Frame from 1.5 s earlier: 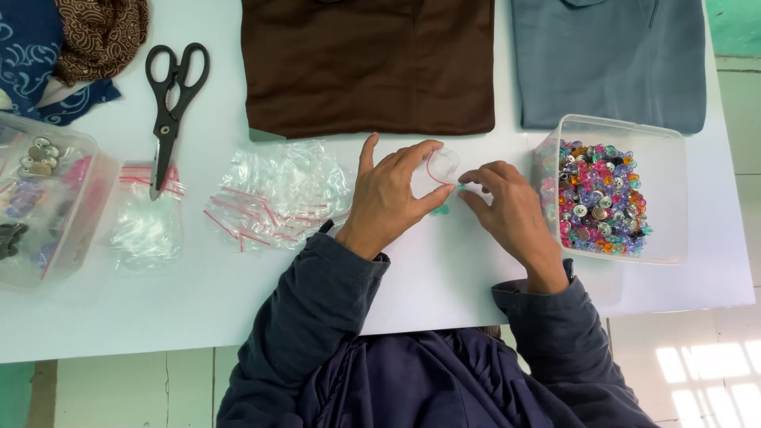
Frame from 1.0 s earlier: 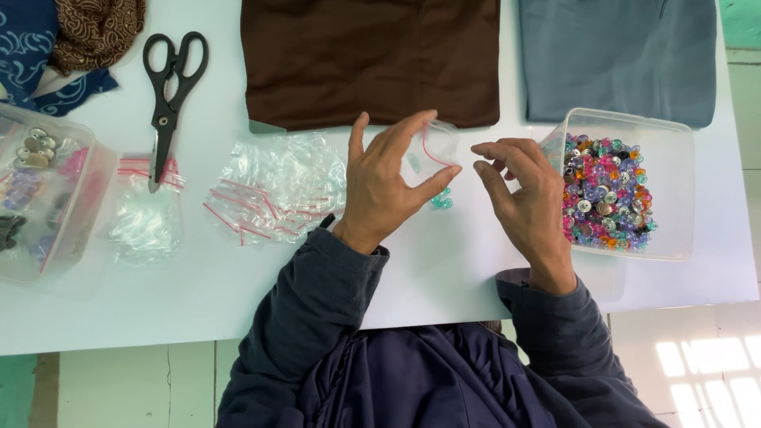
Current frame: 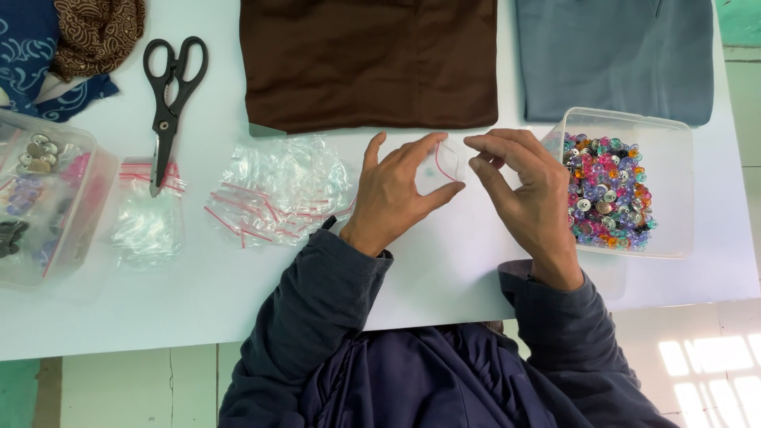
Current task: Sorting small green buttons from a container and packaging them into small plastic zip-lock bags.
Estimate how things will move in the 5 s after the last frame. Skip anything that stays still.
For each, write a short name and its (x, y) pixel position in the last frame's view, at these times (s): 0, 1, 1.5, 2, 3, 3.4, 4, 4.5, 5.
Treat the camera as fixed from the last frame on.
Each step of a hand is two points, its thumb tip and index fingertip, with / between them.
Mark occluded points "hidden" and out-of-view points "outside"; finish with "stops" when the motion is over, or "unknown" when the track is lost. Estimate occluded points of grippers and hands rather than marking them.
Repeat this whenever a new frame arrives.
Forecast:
small clear zip-lock bag with red seal: (447, 162) (443, 163) (435, 152) (445, 162) (439, 161) (448, 156) (460, 157) (461, 147) (454, 145)
small green button: hidden hidden (442, 198) (474, 159) hidden hidden hidden hidden hidden
left hand: (463, 188)/(444, 134) (456, 188)/(437, 140) (449, 174)/(425, 129) (458, 187)/(437, 137) (448, 182)/(429, 139) (462, 181)/(441, 132) (412, 140)/(414, 117) (449, 174)/(452, 160) (443, 155)/(448, 161)
right hand: (472, 160)/(470, 140) (459, 157)/(461, 146) (443, 205)/(447, 193) (468, 164)/(480, 150) (474, 163)/(471, 156) (441, 170)/(443, 164) (474, 153)/(475, 148) (478, 150)/(491, 113) (452, 167)/(453, 167)

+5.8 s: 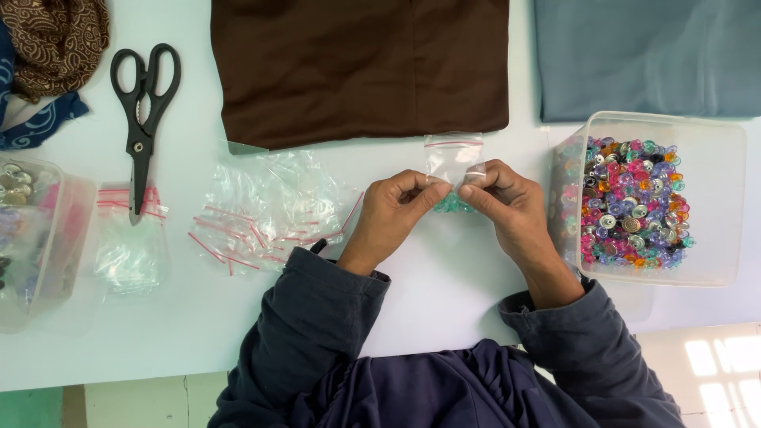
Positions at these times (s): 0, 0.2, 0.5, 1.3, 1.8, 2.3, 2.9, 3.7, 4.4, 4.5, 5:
small clear zip-lock bag with red seal: (453, 174) (450, 167) (459, 179) (465, 183) (461, 174) (455, 182) (434, 156) (452, 186) (461, 192) (459, 189) (462, 172)
left hand: (445, 186)/(445, 194) (443, 182)/(442, 185) (445, 189)/(444, 188) (449, 195)/(444, 197) (456, 201)/(452, 199) (461, 210)/(451, 209) (446, 188)/(445, 182) (468, 212)/(460, 207) (468, 208)/(465, 206) (466, 204)/(464, 201) (452, 181)/(459, 192)
right hand: (459, 187)/(463, 192) (456, 186)/(462, 194) (452, 193)/(455, 194) (453, 187)/(456, 182) (452, 190)/(453, 188) (453, 192)/(451, 185) (457, 186)/(455, 177) (449, 196)/(451, 194) (463, 191)/(461, 185) (459, 192)/(457, 186) (466, 182)/(463, 171)

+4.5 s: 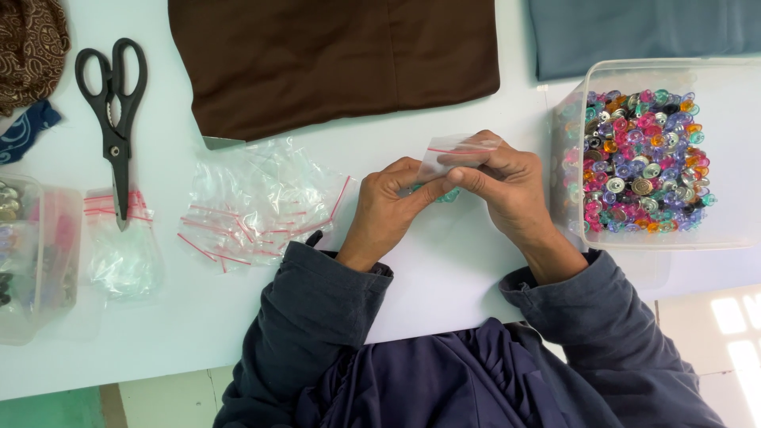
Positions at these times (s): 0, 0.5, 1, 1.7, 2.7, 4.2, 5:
small clear zip-lock bag with red seal: (448, 168) (449, 149) (438, 152) (441, 156) (462, 171) (449, 171) (464, 167)
left hand: (455, 184)/(455, 180) (436, 161)/(447, 172) (423, 155)/(437, 152) (442, 175)/(440, 158) (463, 190)/(459, 190) (454, 182)/(452, 188) (459, 186)/(459, 187)
right hand: (450, 171)/(448, 164) (457, 159)/(453, 148) (444, 172)/(446, 160) (448, 166)/(448, 155) (458, 170)/(460, 158) (453, 161)/(456, 151) (460, 157)/(463, 149)

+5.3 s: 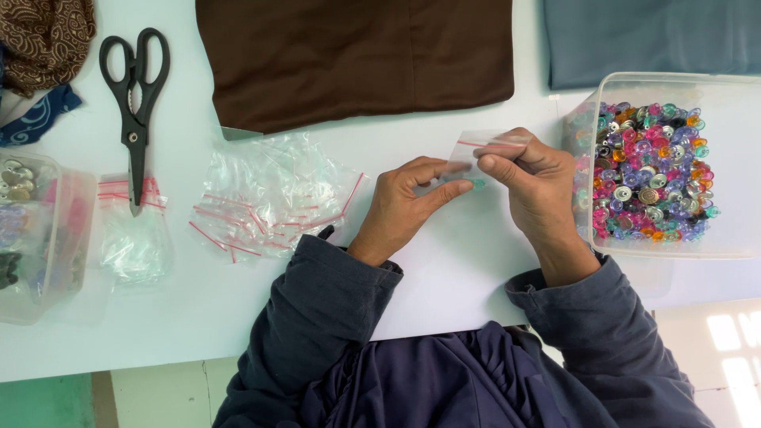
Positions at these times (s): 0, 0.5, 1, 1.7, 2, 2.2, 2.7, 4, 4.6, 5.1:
small clear zip-lock bag with red seal: (478, 162) (465, 165) (459, 165) (458, 164) (458, 164) (451, 156) (475, 149) (456, 146) (472, 160) (463, 179)
left hand: (474, 184)/(469, 172) (452, 164)/(452, 161) (457, 167)/(452, 171) (455, 163)/(447, 170) (457, 165)/(450, 171) (448, 159)/(443, 165) (464, 176)/(461, 172) (458, 170)/(453, 158) (468, 189)/(466, 184) (473, 188)/(473, 186)
right hand: (479, 158)/(483, 152) (472, 159)/(473, 156) (466, 169)/(467, 167) (468, 161)/(468, 156) (461, 171)/(465, 161) (453, 182)/(458, 176) (468, 165)/(467, 157) (462, 164)/(464, 157) (471, 160)/(470, 156) (478, 157)/(477, 155)

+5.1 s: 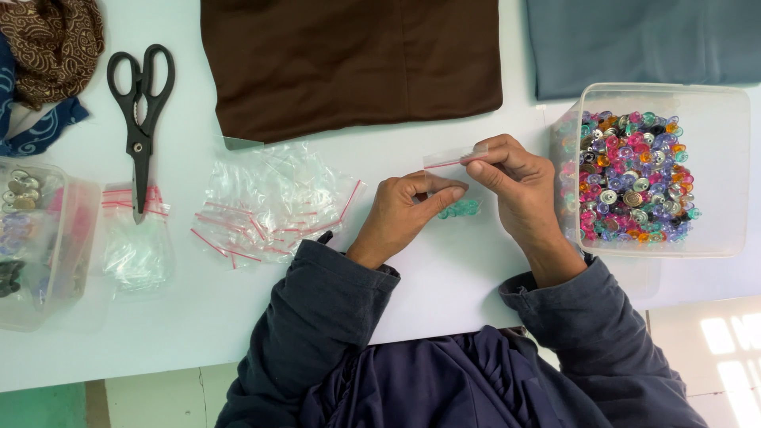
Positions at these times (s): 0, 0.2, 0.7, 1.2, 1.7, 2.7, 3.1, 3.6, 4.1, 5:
small clear zip-lock bag with red seal: (455, 183) (454, 184) (435, 163) (434, 161) (428, 159) (429, 161) (439, 169) (448, 172) (454, 181) (451, 175)
left hand: (464, 191)/(464, 190) (466, 188)/(465, 189) (446, 170)/(446, 166) (443, 166)/(445, 163) (436, 166)/(438, 162) (435, 173)/(437, 167) (444, 179)/(444, 178) (452, 184)/(449, 184) (459, 192)/(456, 187) (455, 191)/(447, 185)
right hand: (469, 163)/(468, 160) (452, 179)/(453, 169) (453, 167)/(453, 157) (448, 173)/(452, 170) (444, 178)/(445, 176) (437, 176)/(440, 175) (440, 175)/(442, 167) (468, 161)/(465, 161) (455, 171)/(454, 168) (457, 167)/(456, 165)

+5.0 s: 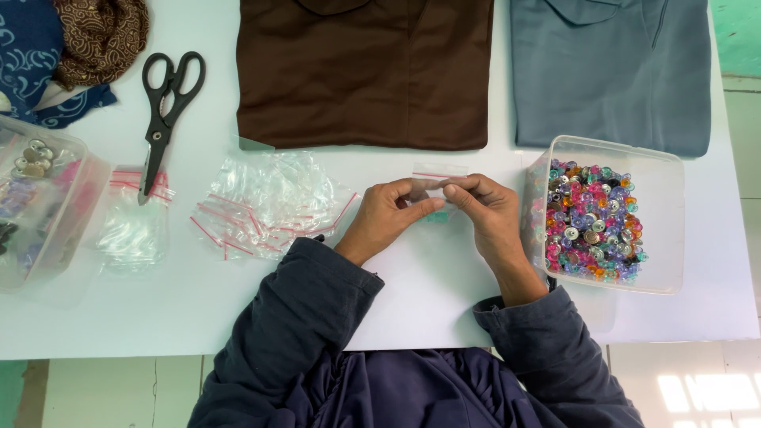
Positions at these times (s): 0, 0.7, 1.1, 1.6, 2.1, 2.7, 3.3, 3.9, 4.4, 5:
left hand: (439, 206)/(433, 201) (437, 189)/(435, 194) (440, 190)/(437, 197) (422, 179)/(429, 174) (436, 196)/(435, 200) (445, 206)/(442, 199) (442, 213)/(440, 209) (442, 208)/(442, 207) (430, 191)/(431, 189) (440, 200)/(440, 200)
right hand: (443, 186)/(442, 185) (448, 186)/(446, 189) (450, 182)/(443, 189) (431, 199)/(431, 200) (443, 187)/(442, 186) (441, 195)/(444, 183) (438, 197)/(441, 194) (446, 191)/(448, 183) (453, 184)/(449, 198) (443, 194)/(443, 187)

